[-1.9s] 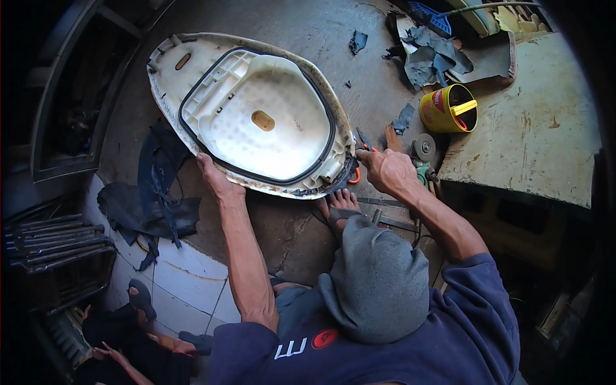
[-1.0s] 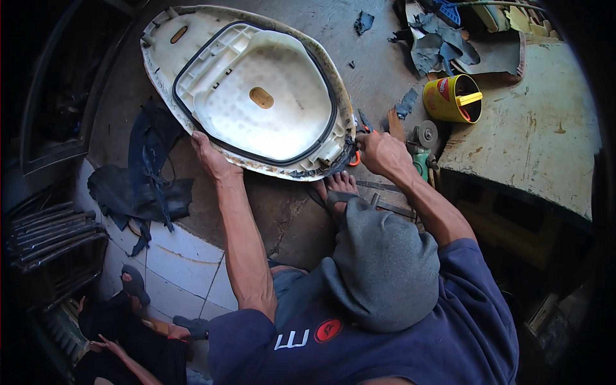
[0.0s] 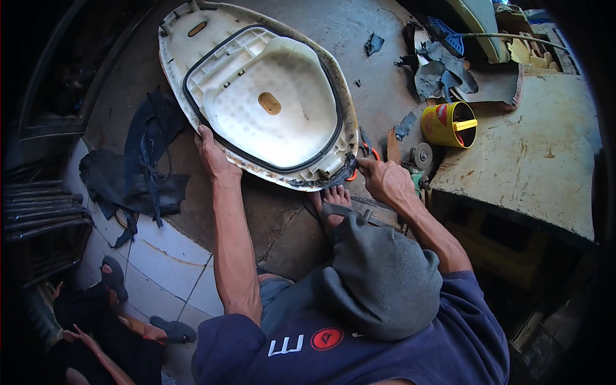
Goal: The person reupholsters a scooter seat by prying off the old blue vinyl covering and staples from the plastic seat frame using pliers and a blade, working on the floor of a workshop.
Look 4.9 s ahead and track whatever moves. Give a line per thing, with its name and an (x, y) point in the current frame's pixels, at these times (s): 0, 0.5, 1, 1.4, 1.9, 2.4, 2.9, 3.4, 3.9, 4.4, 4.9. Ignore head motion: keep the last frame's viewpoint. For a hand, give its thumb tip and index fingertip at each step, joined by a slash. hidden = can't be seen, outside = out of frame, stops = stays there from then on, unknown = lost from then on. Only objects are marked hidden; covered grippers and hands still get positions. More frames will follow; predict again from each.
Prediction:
white plastic scooter seat frame: (260, 96) (260, 96) (260, 97) (261, 97) (261, 100) (260, 99) (262, 99) (261, 99) (260, 101) (242, 116) (241, 117)
metal prying blade: (361, 163) (360, 169) (359, 172) (353, 173) (350, 175) (350, 175) (350, 185) (346, 185) (345, 176) (350, 171) (347, 176)
left hand: (200, 126)/(205, 116) (197, 130)/(202, 120) (200, 122)/(205, 113) (201, 124)/(205, 117) (203, 127)/(205, 121) (203, 125)/(206, 121) (204, 123)/(207, 121) (204, 123)/(206, 121) (207, 124)/(205, 124) (207, 163)/(209, 162) (208, 164)/(212, 161)
right hand: (368, 171)/(361, 163) (358, 171)/(356, 165) (358, 171)/(356, 168) (354, 177)/(353, 177) (348, 182)/(350, 179) (349, 177)/(353, 176) (349, 185)/(348, 190) (345, 187)/(347, 184) (341, 178)/(347, 178) (348, 173)/(355, 170) (346, 179)/(349, 173)

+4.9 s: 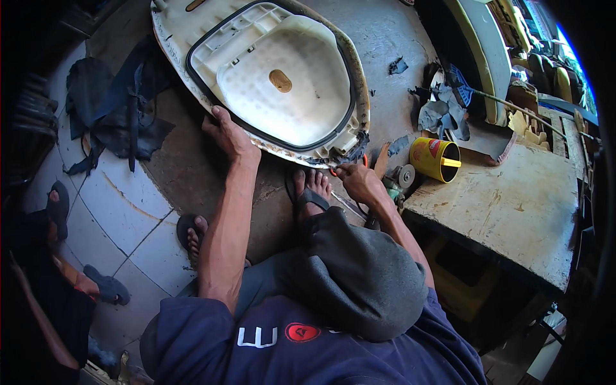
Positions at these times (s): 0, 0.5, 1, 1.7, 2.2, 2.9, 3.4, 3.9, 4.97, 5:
metal prying blade: (339, 169) (337, 174) (335, 171) (338, 165) (333, 170) (334, 171) (337, 162) (344, 157) (349, 151) (348, 148)
left hand: (214, 107)/(213, 108) (212, 110)/(217, 109) (214, 109)/(215, 111) (219, 111)/(223, 110) (218, 111)/(224, 112) (224, 117)/(237, 106) (224, 113)/(240, 103) (226, 109)/(243, 96) (231, 102)/(247, 88) (231, 103)/(247, 89)
right hand: (338, 171)/(340, 168) (336, 173)/(334, 175) (337, 166)/(337, 168) (339, 164)/(333, 168) (334, 166)/(336, 170) (335, 167)/(334, 173) (338, 161)/(335, 165) (356, 172)/(343, 153) (347, 163)/(349, 148) (348, 164)/(349, 149)

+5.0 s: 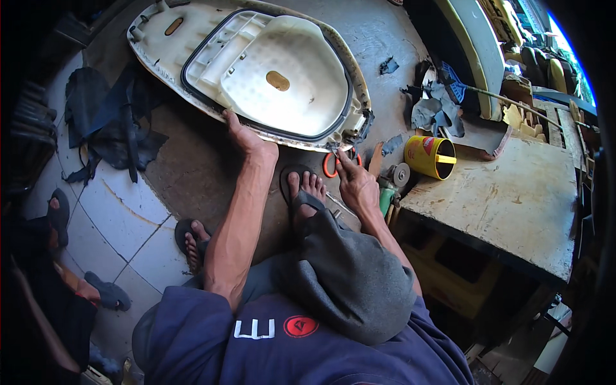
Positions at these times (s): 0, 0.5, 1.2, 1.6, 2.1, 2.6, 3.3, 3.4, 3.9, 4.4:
white plastic scooter seat frame: (255, 75) (256, 79) (258, 78) (257, 78) (256, 78) (255, 77) (262, 70) (270, 69) (310, 50) (271, 38)
metal prying blade: (340, 155) (333, 157) (331, 161) (331, 160) (321, 155) (325, 153) (325, 155) (339, 169) (368, 207) (372, 229)
left hand: (224, 114)/(240, 99) (226, 114)/(242, 101) (225, 115)/(242, 102) (227, 114)/(243, 99) (227, 115)/(243, 99) (232, 113)/(247, 99) (232, 111)/(249, 96) (231, 109)/(250, 95) (305, 82)/(315, 94) (210, 41)/(204, 44)
right hand: (340, 170)/(340, 156) (340, 170)/(334, 156) (334, 177)/(328, 156) (331, 172)/(329, 154) (330, 166)/(320, 151) (337, 162)/(325, 149) (330, 168)/(327, 153) (339, 181)/(339, 165) (357, 216)/(371, 202) (373, 230)/(369, 229)

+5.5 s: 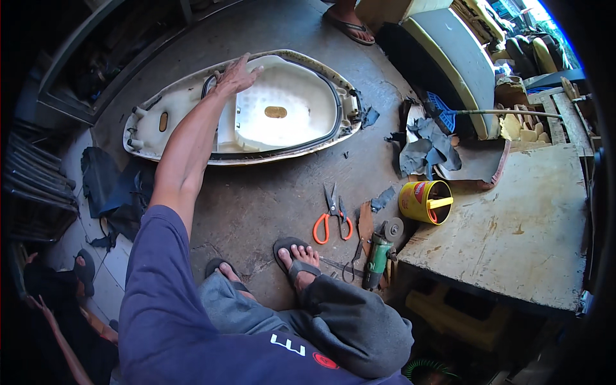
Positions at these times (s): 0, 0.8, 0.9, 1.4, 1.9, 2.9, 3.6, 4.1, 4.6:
white plastic scooter seat frame: (246, 110) (253, 110) (247, 113) (249, 126) (248, 126) (254, 126) stops
red-handled pliers: hidden (329, 195) (331, 187) (336, 191) (330, 198) (340, 197) (341, 190) (349, 183) (354, 183)
left hand: (261, 66)/(245, 50) (261, 144)/(250, 116) (264, 173)/(255, 135) (255, 190)/(255, 165) (254, 190)/(254, 166) (252, 191)/(253, 168) (251, 189)/(251, 164) (251, 194)/(250, 169) (250, 190)/(248, 165)
right hand: (284, 260)/(285, 244) (326, 212)/(331, 205) (334, 203)/(340, 194) (351, 205)/(352, 194) (336, 205)/(347, 204) (338, 197)/(329, 208) (334, 195)/(328, 207) (346, 187)/(334, 197) (351, 181)/(336, 191)

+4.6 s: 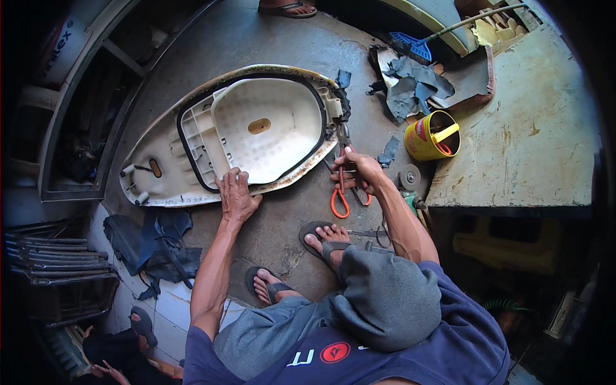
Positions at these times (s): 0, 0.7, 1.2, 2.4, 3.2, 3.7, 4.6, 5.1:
white plastic scooter seat frame: (237, 137) (239, 138) (238, 141) (229, 151) (230, 150) (228, 152) (261, 166) (270, 173)
red-handled pliers: (345, 148) (348, 150) (346, 166) (326, 172) (335, 167) (333, 166) (391, 160) (391, 160)
left hand: (259, 195)/(247, 173) (253, 198)/(242, 177) (248, 204)/(237, 181) (254, 205)/(244, 182) (253, 202)/(242, 178) (252, 204)/(240, 179) (221, 129)/(204, 123) (224, 152)/(214, 151)
right hand: (348, 148)/(339, 163) (354, 141)/(345, 159) (345, 183)/(347, 185) (328, 187)/(343, 184) (343, 179)/(354, 172) (338, 177)/(346, 167) (360, 223)/(361, 211) (368, 240)/(367, 231)

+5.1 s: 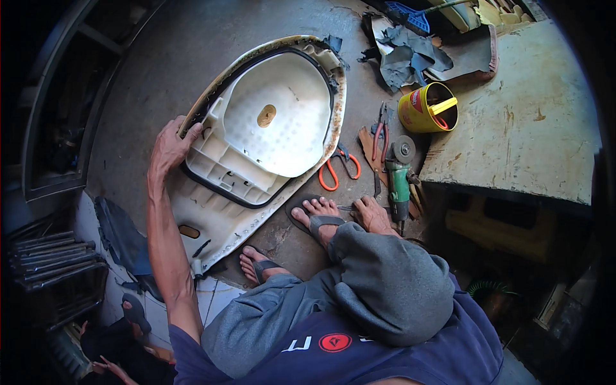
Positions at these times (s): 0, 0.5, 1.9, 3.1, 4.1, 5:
white plastic scooter seat frame: (252, 146) (244, 157) (246, 153) (249, 153) (234, 170) (233, 168)
metal prying blade: hidden (353, 195) (365, 144) (363, 189) (319, 129) (311, 123)
left hand: (202, 127)/(192, 126) (196, 160)/(184, 141) (196, 166)/(183, 148) (191, 163)/(181, 146) (185, 195)/(170, 177) (182, 196)/(170, 181)
right hand: (357, 215)/(357, 206) (359, 202)/(363, 195) (332, 126)/(332, 125) (355, 188)/(355, 184) (325, 131)/(319, 123) (312, 126)/(309, 122)

